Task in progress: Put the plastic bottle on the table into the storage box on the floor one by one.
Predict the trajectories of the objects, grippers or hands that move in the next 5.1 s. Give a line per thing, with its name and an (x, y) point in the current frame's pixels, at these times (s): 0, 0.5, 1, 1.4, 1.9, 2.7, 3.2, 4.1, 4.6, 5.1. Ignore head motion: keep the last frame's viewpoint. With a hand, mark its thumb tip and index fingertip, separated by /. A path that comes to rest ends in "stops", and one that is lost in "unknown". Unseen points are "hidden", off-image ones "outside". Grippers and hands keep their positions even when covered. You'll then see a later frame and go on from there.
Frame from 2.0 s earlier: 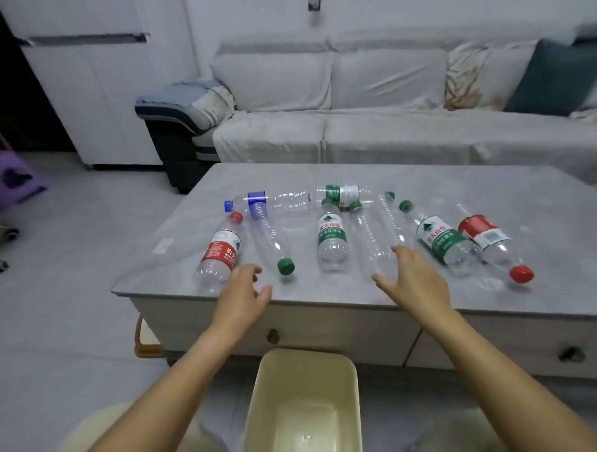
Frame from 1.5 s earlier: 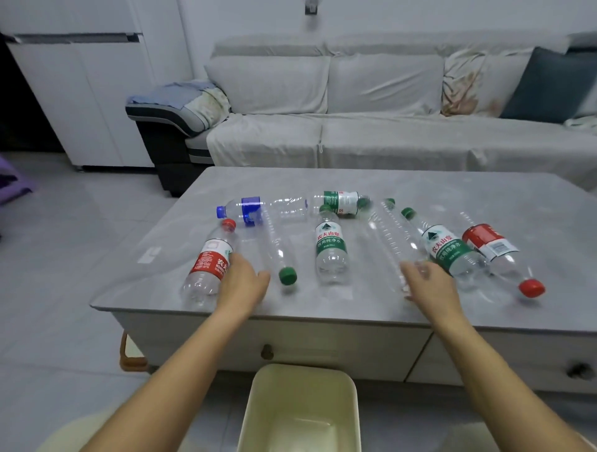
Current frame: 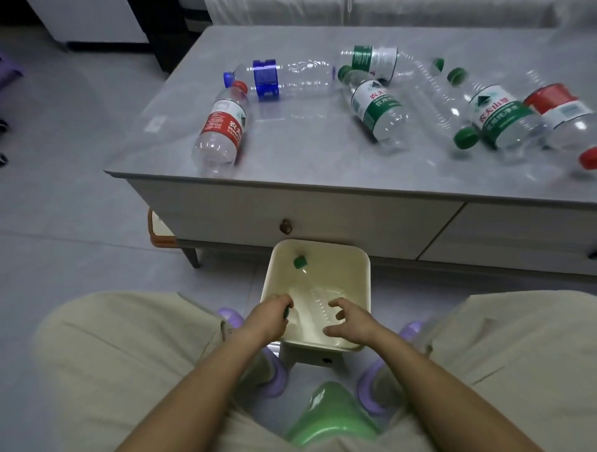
red-label bottle with red cap: (223, 128) (223, 128) (212, 128) (301, 302) (294, 320) stops
unlabelled clear bottle with green cap: (300, 322) (291, 296) stops
green-label bottle with green cap: (375, 106) (375, 106) (399, 104) (334, 284) (323, 303) (323, 303) (323, 303) (323, 303) (326, 297) (320, 323)
blue-label bottle with blue cap: (280, 78) (280, 78) (280, 78) (280, 78) (280, 78) (300, 182) (340, 263) (347, 281) stops
left hand: (284, 316)/(291, 303) (225, 159)/(201, 154) (236, 184)/(220, 162) (317, 339)/(300, 303) (290, 255)/(270, 240) (267, 190)/(268, 126) (341, 258)/(348, 241) (296, 254)/(297, 264) (305, 261)/(310, 269) (306, 260)/(303, 265)
right hand: (322, 331)/(329, 303) (365, 136)/(382, 131) (389, 160)/(405, 143) (326, 326)/(338, 287) (334, 266)/(334, 253) (341, 202)/(349, 151) (364, 276)/(362, 248) (306, 259)/(304, 267) (305, 251)/(298, 268) (449, 130)/(475, 101)

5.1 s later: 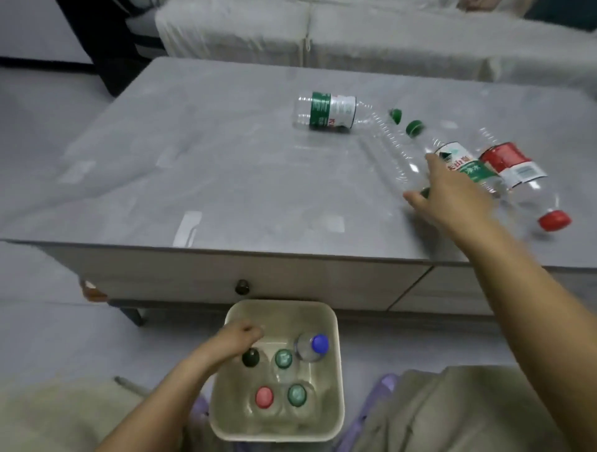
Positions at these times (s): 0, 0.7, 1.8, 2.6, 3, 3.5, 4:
unlabelled clear bottle with green cap: (396, 154) (306, 362) (310, 415) stops
green-label bottle with green cap: (458, 162) (458, 162) (458, 162) (367, 193) (310, 314) (250, 297) (257, 325)
left hand: (264, 329)/(261, 338) (226, 342)/(228, 349) (263, 334)/(261, 331) (372, 91)/(365, 116) (350, 301)/(322, 272) (262, 287)/(247, 258) (269, 318)/(260, 295)
right hand: (412, 190)/(435, 161) (307, 334)/(322, 329) (426, 218)/(437, 198) (412, 254)/(421, 200) (324, 377)/(319, 319) (312, 348)/(317, 302) (325, 339)/(324, 304)

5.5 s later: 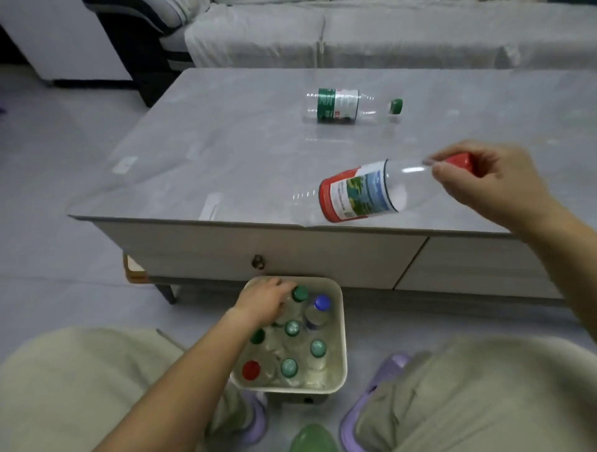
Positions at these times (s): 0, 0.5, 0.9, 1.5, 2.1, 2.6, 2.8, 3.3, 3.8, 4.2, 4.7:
green-label bottle with green cap: (293, 303) (299, 305) (298, 299) (269, 306) (293, 301) (293, 312) stops
large red-label bottle with red cap: (375, 189) (336, 341) (322, 363) (316, 369) (317, 374) (325, 387) stops
green-label bottle with green cap: (350, 105) (350, 105) (350, 105) (350, 105) (350, 105) (350, 105) (350, 105) (351, 109) (209, 169) (234, 286) (272, 308)
left hand: (285, 301)/(293, 285) (296, 330)/(302, 288) (294, 316)/(318, 290) (257, 301)/(254, 296) (300, 308)/(301, 295) (271, 288)/(268, 278) (265, 260)/(270, 256) (265, 214)/(256, 236) (144, 158)/(151, 154) (246, 303)/(231, 257) (274, 322)/(268, 287)
right hand: (430, 165)/(423, 161) (340, 313)/(367, 313) (322, 349)/(330, 340) (306, 357)/(310, 348) (307, 384)/(312, 359) (334, 262)/(335, 260) (357, 183)/(363, 203) (383, 123)/(389, 103) (279, 201)/(282, 180) (289, 353)/(290, 324) (291, 354)/(294, 334)

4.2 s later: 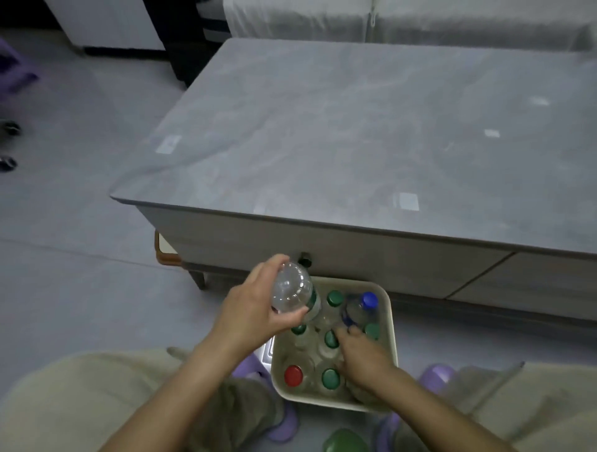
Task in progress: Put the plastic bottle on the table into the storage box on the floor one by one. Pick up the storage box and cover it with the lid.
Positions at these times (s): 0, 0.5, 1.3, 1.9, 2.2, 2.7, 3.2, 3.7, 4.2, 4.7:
red-label bottle with red cap: (298, 370) (298, 370) (298, 370) hidden hidden hidden (208, 387) (47, 366) (16, 354) (16, 354)
unlabelled clear bottle with green cap: (302, 335) (302, 335) (302, 335) hidden hidden hidden (207, 355) (55, 336) (29, 328) (29, 328)
unlabelled clear bottle with green cap: (330, 342) (341, 353) (386, 315) (345, 362) (344, 361) (342, 358) (242, 342) (91, 331) (54, 331) (54, 331)
green-label bottle with green cap: (329, 377) (329, 377) (329, 377) (329, 377) (329, 377) (329, 377) (242, 384) (86, 370) (37, 368) (37, 368)
blue-label bottle with blue cap: (360, 308) (360, 308) (360, 308) (360, 308) (360, 308) (360, 308) (273, 311) (136, 304) (112, 313) (112, 313)
unlabelled clear bottle with green cap: (369, 334) (369, 334) (369, 334) (369, 334) (345, 335) (309, 337) (277, 339) (128, 335) (92, 344) (92, 344)
green-label bottle with green cap: (331, 307) (331, 307) (331, 307) (331, 307) (331, 307) (331, 307) (249, 309) (115, 300) (90, 301) (90, 301)
large red-label bottle with red cap: (369, 397) (369, 397) (369, 397) (369, 397) (369, 397) (369, 397) (279, 379) (111, 374) (55, 383) (55, 383)
green-label bottle with green cap: (295, 292) (316, 308) (314, 314) (314, 314) (314, 314) (314, 314) (214, 312) (74, 296) (61, 290) (61, 290)
cream plastic storage box: (334, 343) (334, 343) (334, 343) (334, 343) (334, 343) (334, 343) (246, 349) (120, 342) (128, 340) (128, 340)
brown and cream swing lid: (167, 250) (167, 250) (167, 250) (167, 250) (167, 250) (167, 250) (167, 250) (167, 250) (198, 234) (116, 211)
left hand: (309, 313)/(291, 257) (318, 323)/(312, 285) (314, 282)/(309, 289) (352, 386)/(337, 334) (352, 387)/(337, 328) (335, 362)/(322, 324) (192, 354)/(198, 342) (20, 334)/(32, 310) outside outside
right hand: (335, 360)/(335, 327) (337, 360)/(339, 339) (454, 279)/(458, 290) (375, 333)/(376, 319) (350, 401)/(351, 369) (356, 350)/(372, 314) (278, 332)/(279, 329) (145, 312)/(145, 320) (166, 235)/(179, 205) (93, 223)/(103, 188)

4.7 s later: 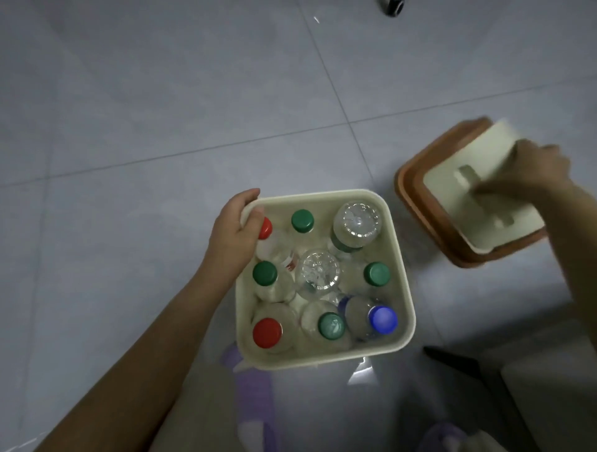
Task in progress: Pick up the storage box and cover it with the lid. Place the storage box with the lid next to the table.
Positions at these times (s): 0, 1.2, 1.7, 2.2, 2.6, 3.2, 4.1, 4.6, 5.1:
cream plastic storage box: (322, 278) (322, 278) hidden hidden hidden hidden (365, 281) (417, 264) (442, 281)
brown and cream swing lid: (480, 191) (352, 285) (328, 293) (328, 289) (330, 285) (331, 279) (395, 281) (543, 251) (563, 256)
left hand: (257, 206)/(258, 186) (229, 358)/(216, 238) (269, 317)/(243, 261) (262, 252)/(232, 224) (269, 231)/(234, 207) (267, 229)/(241, 205) (348, 263)/(330, 264) (498, 266)/(484, 262) (537, 280)/(521, 267)
right hand: (460, 190)/(515, 157) (335, 289)/(276, 181) (320, 307)/(285, 231) (376, 232)/(402, 193) (396, 219)/(389, 201) (398, 213)/(386, 214) (448, 287)/(410, 212) outside/(592, 194) outside/(592, 200)

